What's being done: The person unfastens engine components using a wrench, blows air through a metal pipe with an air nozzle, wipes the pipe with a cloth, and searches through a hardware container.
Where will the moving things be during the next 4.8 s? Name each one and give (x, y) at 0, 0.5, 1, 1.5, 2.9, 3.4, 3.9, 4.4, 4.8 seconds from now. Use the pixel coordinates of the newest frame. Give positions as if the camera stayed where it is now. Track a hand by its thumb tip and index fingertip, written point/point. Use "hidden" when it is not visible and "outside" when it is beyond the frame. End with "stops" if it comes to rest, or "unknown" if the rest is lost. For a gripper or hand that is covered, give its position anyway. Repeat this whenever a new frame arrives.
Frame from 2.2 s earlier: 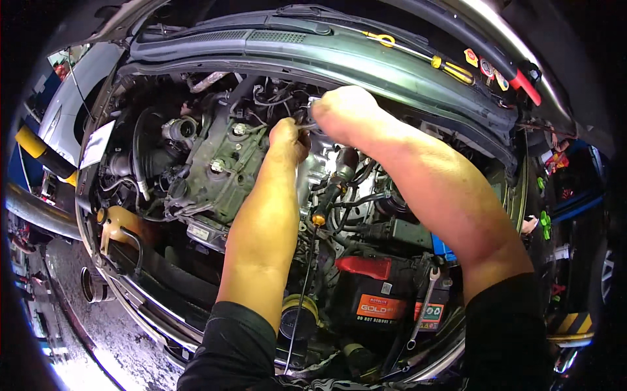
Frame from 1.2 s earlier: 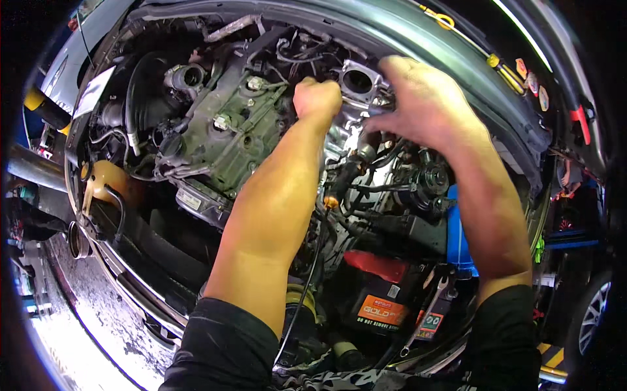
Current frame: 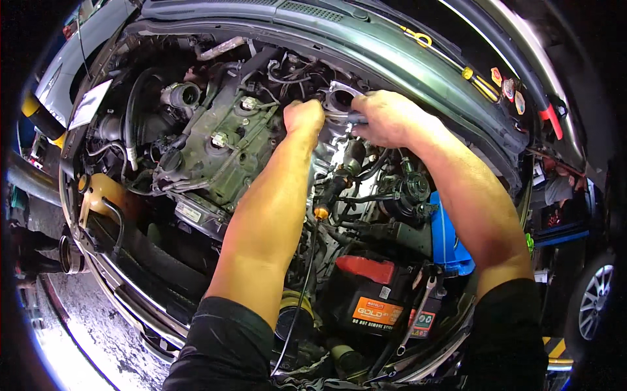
ratchet wrench: (343, 117) (330, 108) (345, 118) (334, 118) (387, 109) (386, 111) (387, 104) (389, 106) (389, 110)
left hand: (316, 108)/(315, 110) (316, 105)/(316, 108) (315, 107)/(313, 111) (312, 104)/(314, 111) (194, 290)/(179, 273) (203, 293)/(187, 279) stops
right hand: (361, 127)/(362, 110) (335, 120)/(327, 104) (343, 99)/(321, 63) (361, 125)/(356, 116) (398, 130)/(396, 119) (403, 132)/(401, 119) (398, 114)/(402, 118) (396, 121)/(408, 134) (396, 127)/(408, 137)

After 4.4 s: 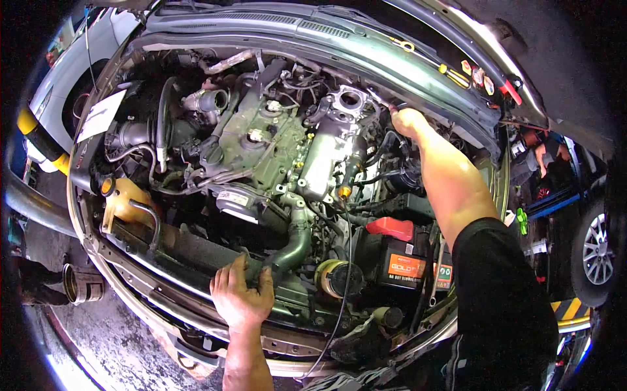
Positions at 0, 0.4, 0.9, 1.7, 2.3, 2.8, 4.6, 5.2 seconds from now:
ratchet wrench: (383, 103) (385, 105) (381, 107) (376, 106) (387, 104) (384, 101) (378, 145) (306, 98)
left hand: (264, 271)/(242, 254) (259, 271)/(238, 257) (249, 268)/(234, 258) (247, 268)/(230, 258) (253, 270)/(237, 260) (259, 271)/(242, 259) (352, 236)/(334, 213) (301, 114)/(302, 121)
right hand: (391, 113)/(401, 124) (393, 117)/(402, 125) (385, 115)/(392, 112) (381, 116)/(382, 119) (402, 121)/(404, 107) (392, 106)/(399, 107) (406, 166)/(408, 161) (397, 266)/(400, 233)

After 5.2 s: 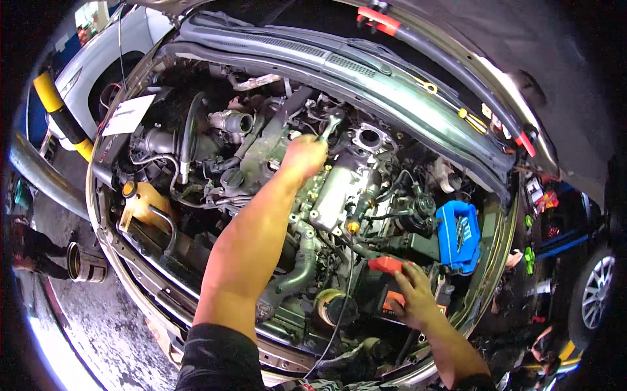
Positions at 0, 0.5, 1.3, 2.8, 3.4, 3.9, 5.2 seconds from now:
ratchet wrench: (327, 133) (342, 126) (356, 159) hidden hidden hidden (326, 107)
left hand: (321, 148)/(321, 154) (346, 126)/(344, 135) (357, 140)/(357, 147) (342, 138)/(339, 122) (315, 119)/(309, 116) (336, 135)/(333, 128) (327, 127)/(319, 121)
right hand: (392, 301)/(399, 272) (386, 312)/(402, 273) (386, 311)/(399, 274) stops

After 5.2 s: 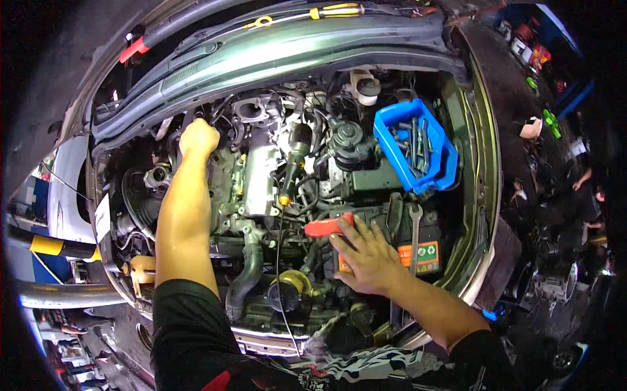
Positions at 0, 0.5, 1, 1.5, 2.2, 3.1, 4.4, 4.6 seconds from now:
ratchet wrench: (200, 116) (203, 119) (209, 183) (408, 165) (425, 156) stops
corded work light: (295, 160) (295, 160) (295, 160) (295, 160) (298, 156) (279, 203) (336, 312) (333, 315)
left hand: (210, 131)/(205, 130) (213, 132)/(205, 129) (220, 208)/(213, 197) (420, 189)/(416, 168) (289, 200)/(281, 194) (254, 276)/(238, 261) (306, 355)/(294, 342) (310, 353)/(298, 342)
right hand: (341, 274)/(337, 236) (340, 273)/(336, 234) (336, 273)/(335, 231) (442, 175)/(436, 145) (442, 174)/(437, 143) stops

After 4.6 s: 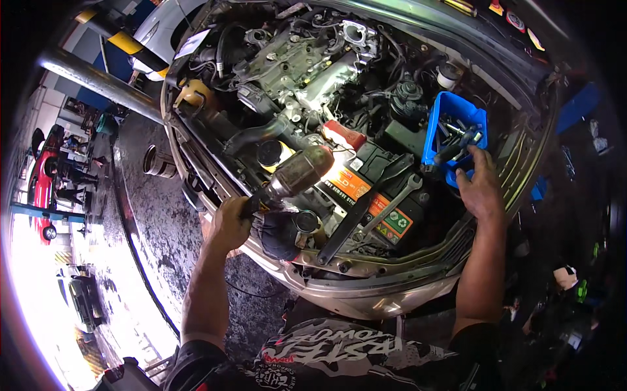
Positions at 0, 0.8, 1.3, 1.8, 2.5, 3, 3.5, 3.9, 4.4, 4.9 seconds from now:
corded work light: (287, 182) (209, 138) (199, 124) (196, 137) (228, 188) hidden hidden hidden hidden hidden
left hand: (249, 219)/(248, 201) (198, 157)/(196, 144) (198, 145)/(198, 131) (195, 146)/(193, 123) (210, 281)/(204, 268) (237, 355)/(231, 347) (226, 343)/(224, 341) (187, 323)/(187, 322) (198, 338)/(201, 341) (201, 333)/(206, 335)
right hand: (464, 171)/(474, 148) (475, 179)/(491, 158) (421, 271)/(441, 256) (384, 294)/(403, 285) (331, 318)/(341, 308) (275, 322)/(273, 311) (235, 301)/(235, 290) (192, 280)/(194, 272) (200, 243)/(206, 240) (207, 253)/(211, 247)

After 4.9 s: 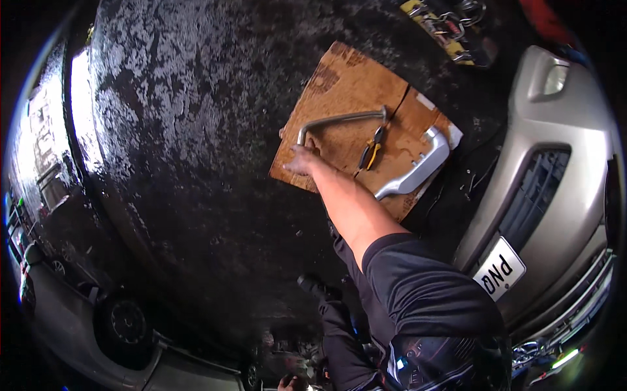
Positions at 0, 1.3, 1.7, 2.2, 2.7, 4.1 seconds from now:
bent metal pipe: (333, 119) (304, 361) (381, 385) (361, 390) outside outside
left hand: (296, 378)/(293, 372) outside outside outside outside outside
right hand: (286, 167)/(293, 148) outside outside (308, 384)/(308, 382) (267, 376)/(265, 374) (231, 378)/(229, 375)

